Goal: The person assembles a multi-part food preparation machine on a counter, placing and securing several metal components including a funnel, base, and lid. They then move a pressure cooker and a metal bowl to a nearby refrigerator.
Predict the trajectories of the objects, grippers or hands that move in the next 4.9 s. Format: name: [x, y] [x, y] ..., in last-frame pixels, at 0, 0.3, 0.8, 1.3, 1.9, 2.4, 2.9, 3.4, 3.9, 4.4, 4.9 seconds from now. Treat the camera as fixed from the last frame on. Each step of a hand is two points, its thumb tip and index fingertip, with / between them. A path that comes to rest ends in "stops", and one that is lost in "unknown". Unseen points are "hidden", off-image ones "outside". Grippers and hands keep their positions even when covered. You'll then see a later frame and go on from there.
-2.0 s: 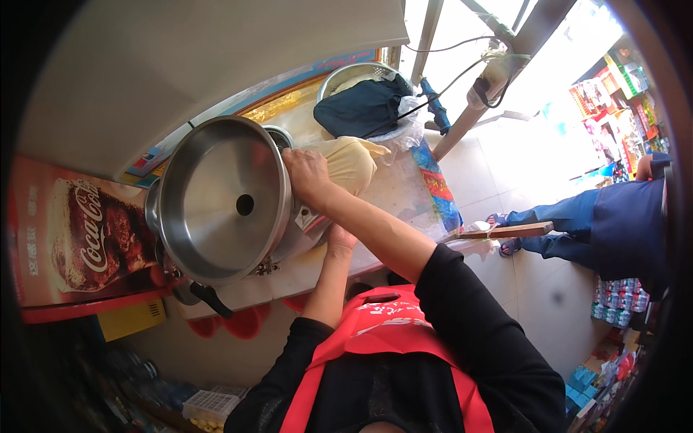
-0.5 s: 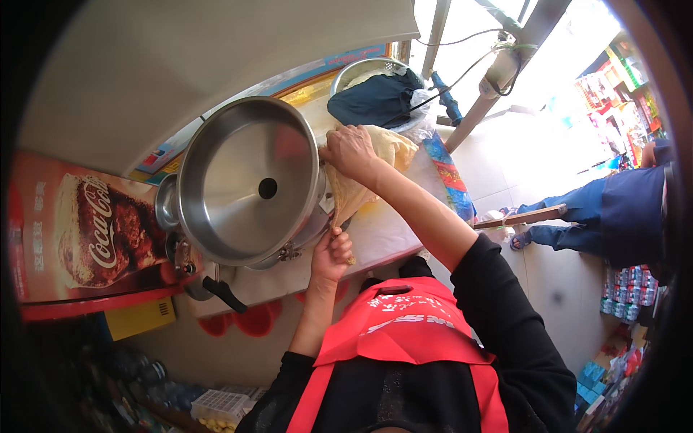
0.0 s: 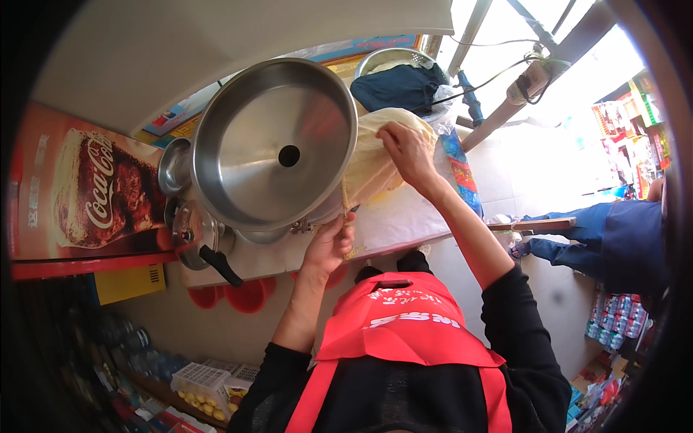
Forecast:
braided drawstring cord: [346, 208] [344, 217] [345, 224] [334, 225] [340, 218] [324, 223] [328, 226] [341, 230] [337, 225] [328, 229] [333, 226]
left hand: [340, 217]/[352, 218] [339, 242]/[342, 243] [311, 265]/[310, 261] [303, 237]/[301, 228] [309, 225]/[309, 223] [275, 229]/[278, 229] [308, 246]/[316, 250] [319, 235]/[329, 243] [322, 234]/[336, 235] [327, 239]/[326, 230] [325, 225]/[327, 236]
right hand: [381, 137]/[382, 137] [356, 236]/[351, 227] [320, 272]/[312, 261] [336, 235]/[343, 234] [317, 229]/[326, 230] [335, 236]/[333, 229] [338, 222]/[345, 225] [330, 263]/[335, 270] [339, 246]/[334, 240] [327, 230]/[337, 249] [336, 229]/[327, 226]

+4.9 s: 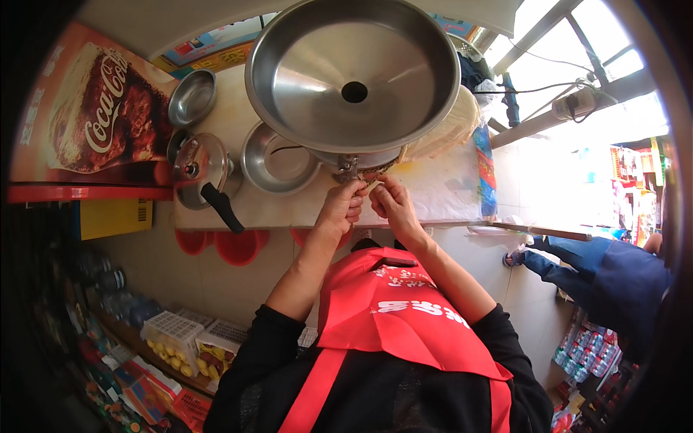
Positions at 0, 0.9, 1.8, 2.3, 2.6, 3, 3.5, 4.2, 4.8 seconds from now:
braided drawstring cord: [370, 182] [363, 184] [362, 181] [362, 187] [364, 179] [362, 180] [358, 183] [354, 179] [353, 181]
left hand: [361, 179]/[360, 192] [340, 179]/[331, 178] [340, 183]/[346, 189] [344, 188]/[350, 187] [354, 188]/[353, 184] [348, 186]/[348, 193] [346, 185]/[348, 196] [334, 177]/[329, 191] [295, 189]/[299, 194]
right hand: [375, 185]/[366, 180] [367, 206]/[368, 215] [363, 189]/[353, 185] [362, 194]/[364, 208] [363, 177]/[366, 197] [367, 181]/[357, 190] [361, 184]/[354, 187] [360, 179]/[370, 187] [392, 185]/[393, 189]

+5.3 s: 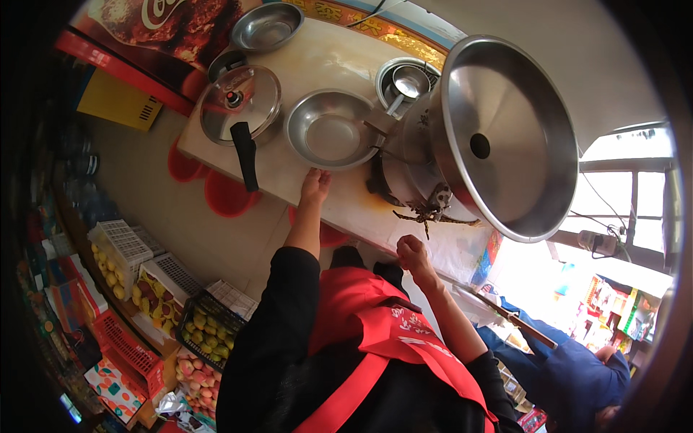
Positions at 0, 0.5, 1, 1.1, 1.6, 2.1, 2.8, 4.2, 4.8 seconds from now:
steel bowl: [332, 130] [332, 130] [333, 141] [333, 140] [336, 134] [361, 208] [476, 234] [461, 236] [461, 236]
steel pressure cooker pot: [249, 117] [249, 117] [249, 117] [249, 117] [249, 117] [249, 117] [249, 117] [263, 113] [259, 118]
left hand: [317, 169]/[317, 163] [322, 172]/[321, 170] [317, 184]/[317, 183] [317, 185]/[316, 184] [296, 178]/[313, 176] [298, 163]/[309, 164] [282, 250]/[283, 251] [259, 165]/[274, 172] [259, 162]/[271, 169]
right hand: [399, 243]/[399, 248] [336, 192]/[338, 176] [333, 195]/[331, 189] [332, 196]/[331, 190] [329, 175]/[329, 166] [377, 252]/[372, 239] [446, 242]/[446, 236] [263, 177]/[271, 164] [291, 166]/[295, 148]

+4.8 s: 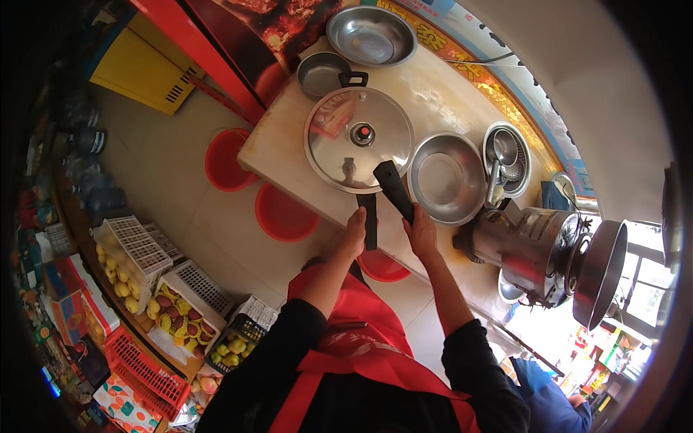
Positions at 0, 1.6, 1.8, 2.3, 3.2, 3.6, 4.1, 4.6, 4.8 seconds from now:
pressure cooker lid with black handle: [360, 140] [445, 186] [448, 220] [418, 324] [349, 398] [353, 401] hidden hidden hidden
steel pressure cooker pot: [360, 149] [353, 140] [352, 136] [350, 123] [351, 137] [351, 137] [351, 137] [352, 143] [353, 143]
left hand: [361, 205]/[371, 214] [352, 215]/[346, 223] [340, 200]/[336, 215] [342, 165]/[325, 170] [324, 209]/[314, 180] [300, 243]/[285, 217] [325, 213]/[328, 216] [348, 212]/[349, 214] [351, 213]/[346, 218]
right hand: [404, 221]/[412, 204] [387, 274]/[398, 277] [381, 297]/[393, 297] [352, 354]/[356, 358] [336, 378]/[330, 375] [335, 383]/[333, 386] [398, 296]/[399, 291] [433, 214]/[429, 214] [433, 214]/[432, 214]

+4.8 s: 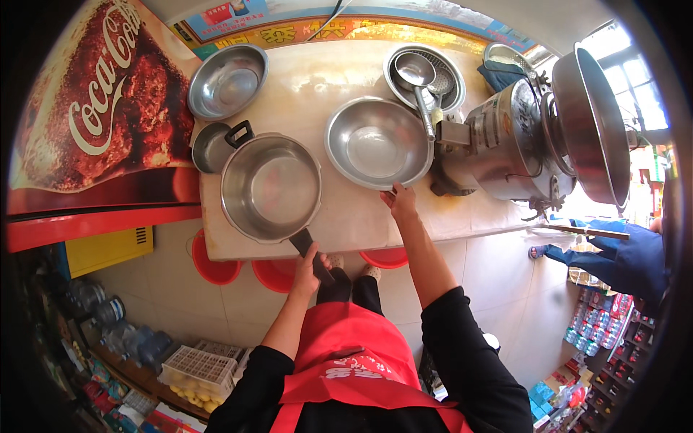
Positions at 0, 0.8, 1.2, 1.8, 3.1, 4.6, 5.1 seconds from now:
steel bowl: [379, 143] [457, 282] [459, 293] [329, 202] [196, 312] [174, 393] [173, 398]
steel pressure cooker pot: [271, 187] [336, 169] [393, 155] [401, 153] stops
metal skimmer with pale handle: [437, 100] [437, 100] [437, 100] [437, 100] [458, 55] [202, 399] [200, 402]
red plastic bucket: [215, 262] [215, 262] [215, 262] [215, 262] [215, 262] [243, 242] [253, 234]
left hand: [316, 243]/[317, 248] [369, 239]/[365, 247] [408, 228]/[401, 232] [266, 265]/[270, 256] [230, 354]/[227, 347] [222, 421]/[222, 414] [223, 421]/[223, 416]
right hand: [394, 183]/[395, 183] [461, 326]/[462, 325] [457, 337]/[458, 334] [391, 233]/[389, 231] [455, 80]/[471, 79] [225, 236]/[222, 223] [228, 250]/[236, 248]

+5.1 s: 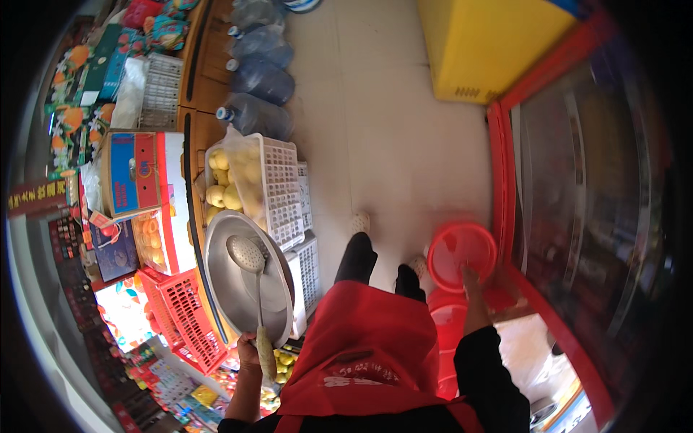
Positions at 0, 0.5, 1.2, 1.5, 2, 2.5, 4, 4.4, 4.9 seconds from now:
steel bowl: [249, 278] [223, 209] [224, 228] [240, 220] [213, 140] [254, 27] [507, 50] [535, 122] [530, 142]
metal skimmer with pale handle: [258, 294] [227, 219] [213, 218] [219, 193] [209, 146] [249, 48] [477, 37] [512, 111] [562, 148]
red plastic bucket: [461, 257] [443, 221] [317, 69] [309, 63] stops
red-framed glass refrigerator door: [574, 216] [574, 216] [574, 216] [574, 216] [574, 216] [657, 255] outside [428, 422] [428, 422]
left hand: [249, 334]/[256, 329] [219, 260]/[224, 254] [226, 269]/[226, 270] [236, 252]/[239, 247] [197, 188]/[198, 186] [214, 71]/[220, 75] [424, 2]/[432, 9] [473, 79]/[477, 77] [484, 116]/[491, 109]
right hand: [462, 262]/[462, 267] [442, 212]/[443, 225] [307, 52]/[315, 60] [299, 45]/[304, 51] [350, 42]/[350, 48] unknown

